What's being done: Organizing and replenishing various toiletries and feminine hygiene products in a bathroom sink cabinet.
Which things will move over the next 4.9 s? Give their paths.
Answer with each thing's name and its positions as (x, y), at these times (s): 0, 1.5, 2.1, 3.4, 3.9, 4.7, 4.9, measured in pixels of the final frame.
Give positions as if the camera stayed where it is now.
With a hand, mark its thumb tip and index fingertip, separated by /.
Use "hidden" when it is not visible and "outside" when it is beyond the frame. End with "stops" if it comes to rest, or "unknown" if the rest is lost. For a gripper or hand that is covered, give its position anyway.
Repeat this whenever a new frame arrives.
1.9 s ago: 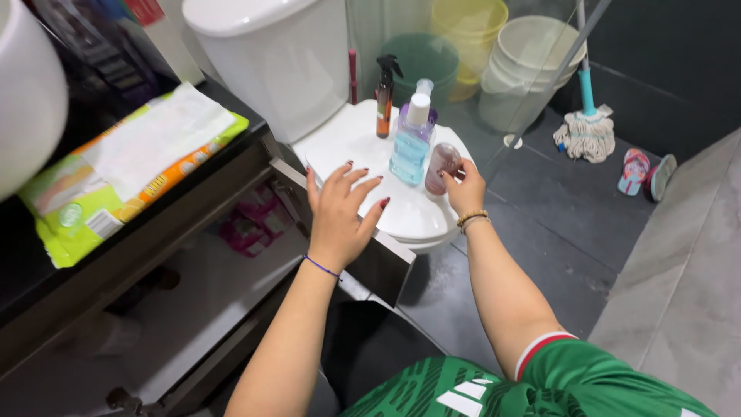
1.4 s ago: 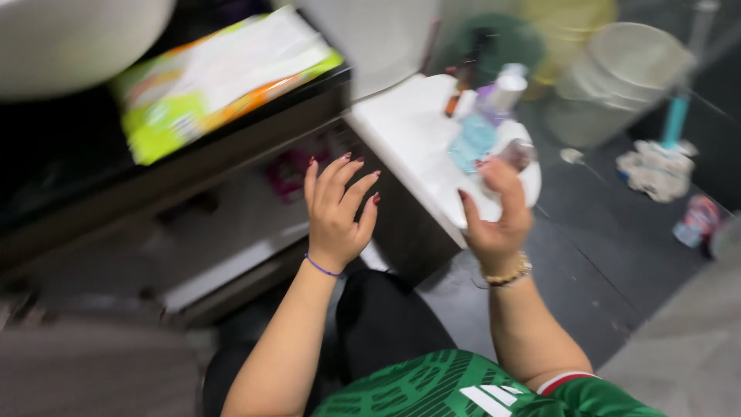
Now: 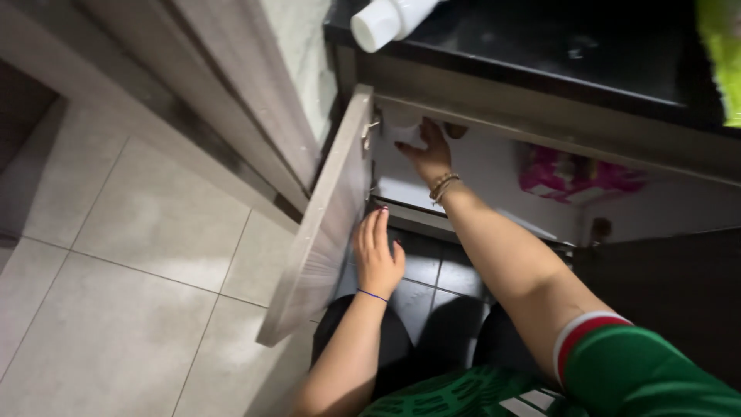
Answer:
beige lidded jar: hidden (501, 247) outside outside stops
white lidded jar: hidden (384, 127) (384, 127) (384, 127) (384, 127) (395, 99) (394, 131)
left hand: (395, 241)/(384, 208) (505, 305)/(471, 233) (712, 384)/outside (503, 258)/(504, 224) (387, 198)/(371, 169) (372, 172)/(357, 142) (381, 179)/(371, 149)
right hand: (395, 147)/(421, 117) (531, 256)/(524, 224) outside outside (398, 193)/(412, 160) (377, 104)/(388, 79) (376, 146)/(398, 116)

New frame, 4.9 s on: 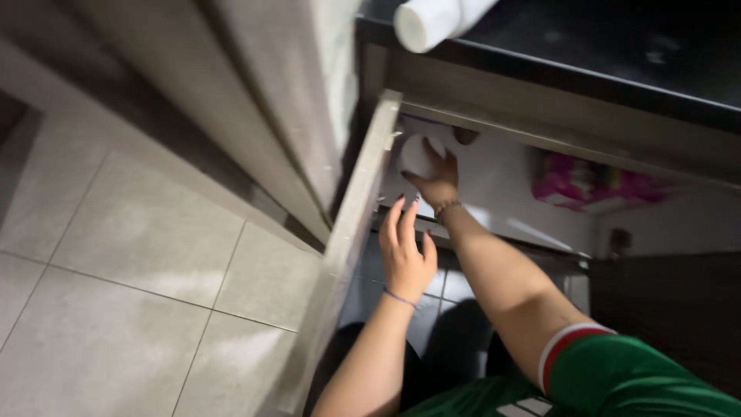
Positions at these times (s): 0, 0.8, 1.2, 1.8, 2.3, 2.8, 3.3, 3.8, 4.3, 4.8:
white lidded jar: (421, 155) (677, 393) outside outside outside outside outside stops
large pink sanitary pad bag: (631, 189) (631, 189) (631, 189) (631, 189) (631, 189) (631, 189) (631, 189) (631, 189) (622, 223) (566, 280)
left hand: (425, 233)/(413, 202) (650, 407)/(653, 359) outside outside outside outside outside (672, 344)/(674, 306) (591, 312)/(589, 278) (622, 368)/(601, 287)
right hand: (404, 176)/(427, 140) outside unknown

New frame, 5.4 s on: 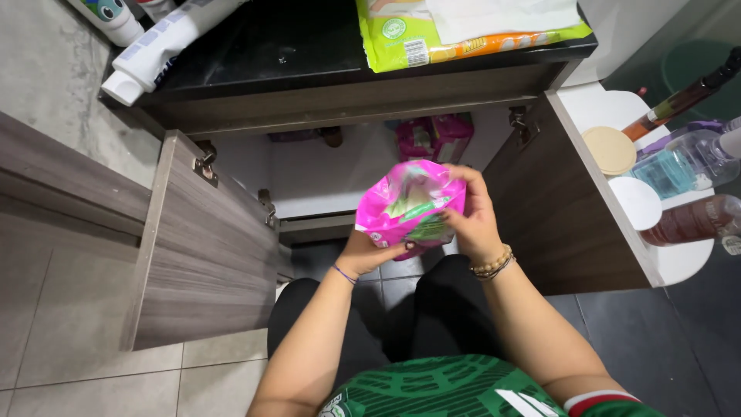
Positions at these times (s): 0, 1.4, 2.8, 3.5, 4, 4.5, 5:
large pink sanitary pad bag: (411, 208) hidden hidden hidden hidden outside outside
left hand: (408, 247)/(401, 207) outside unknown

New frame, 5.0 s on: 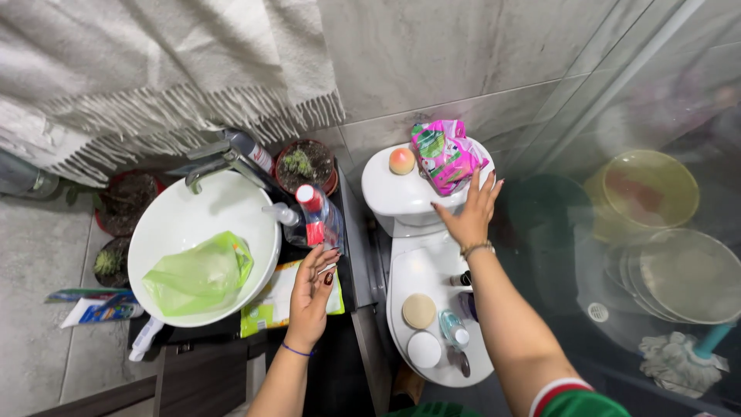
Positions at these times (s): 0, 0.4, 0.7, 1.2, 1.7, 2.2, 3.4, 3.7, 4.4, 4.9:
small pink sanitary pad pack: hidden hidden hidden hidden hidden hidden (339, 303) (293, 397) outside outside
left hand: (331, 277)/(322, 246) (299, 305)/(288, 272) (225, 373)/(214, 341) outside (209, 415)/(209, 385) (259, 391)/(267, 366) (333, 319)/(334, 301) (265, 408)/(277, 397) outside outside
right hand: (432, 207)/(479, 167) (374, 313)/(405, 267) (330, 358)/(364, 324) outside outside/(292, 394) (286, 380)/(307, 356) (325, 365)/(349, 354) outside/(322, 405) outside outside

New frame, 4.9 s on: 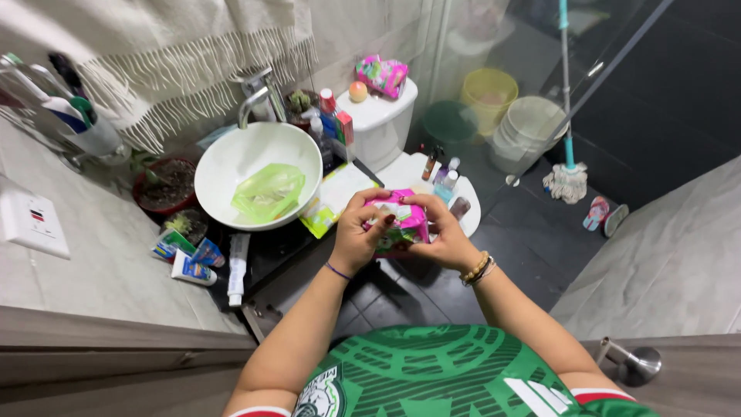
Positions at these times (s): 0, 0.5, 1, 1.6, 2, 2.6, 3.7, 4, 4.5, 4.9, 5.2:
large pink sanitary pad bag: (381, 75) (381, 75) (381, 75) (381, 75) (402, 66) (427, 66) (388, 135) (357, 164) (361, 193) (356, 207) (357, 204)
small pink sanitary pad pack: (398, 219) (441, 186) (399, 122) (356, 67) (327, 63) (286, 95) (315, 242) (308, 268) (312, 261) (319, 256) (319, 254)
left hand: (392, 220)/(388, 222) (431, 191)/(432, 186) (394, 140)/(377, 87) (365, 74)/(342, 51) (338, 71)/(311, 51) (297, 102)/(265, 89) (323, 259)/(296, 248) (318, 282)/(288, 273) (331, 281)/(290, 258) (329, 280)/(299, 255) (315, 278)/(298, 252)
right hand: (409, 249)/(405, 203) (449, 203)/(454, 168) (421, 127)/(428, 93) (395, 79)/(401, 40) (400, 72)/(412, 41) (431, 63)/(435, 59) (388, 145)/(370, 148) (354, 166)/(338, 175) (344, 162)/(333, 183) (342, 183)/(332, 196) (342, 179)/(332, 197)

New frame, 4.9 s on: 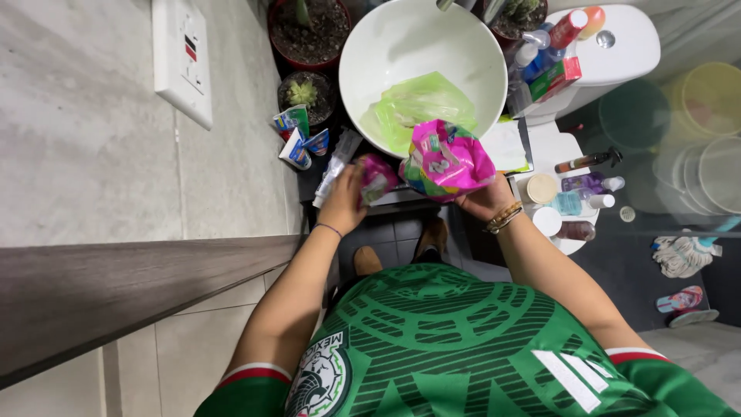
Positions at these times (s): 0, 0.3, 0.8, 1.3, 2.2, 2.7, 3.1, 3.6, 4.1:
large pink sanitary pad bag: (447, 161) (449, 160) (437, 192) (420, 234) (460, 244) (406, 264) (355, 247) (319, 253) (407, 252)
small pink sanitary pad pack: (375, 177) (376, 173) (372, 170) (372, 170) (372, 170) (372, 170) (375, 159) (389, 182) (423, 185)
left hand: (365, 207)/(361, 163) (355, 191)/(361, 155) (406, 220)/(416, 175) (437, 238)/(425, 223) (456, 282)/(448, 280) (398, 285)/(391, 283) (372, 254)/(367, 251) (393, 220)/(381, 207) (423, 201)/(420, 201)
right hand: (474, 150)/(447, 146) (478, 147)/(447, 146) (452, 166)/(428, 163) (465, 237)/(448, 223) (461, 259)/(455, 252) (431, 274)/(414, 276) (388, 179)/(387, 161) (405, 220)/(398, 213) (449, 196)/(449, 191)

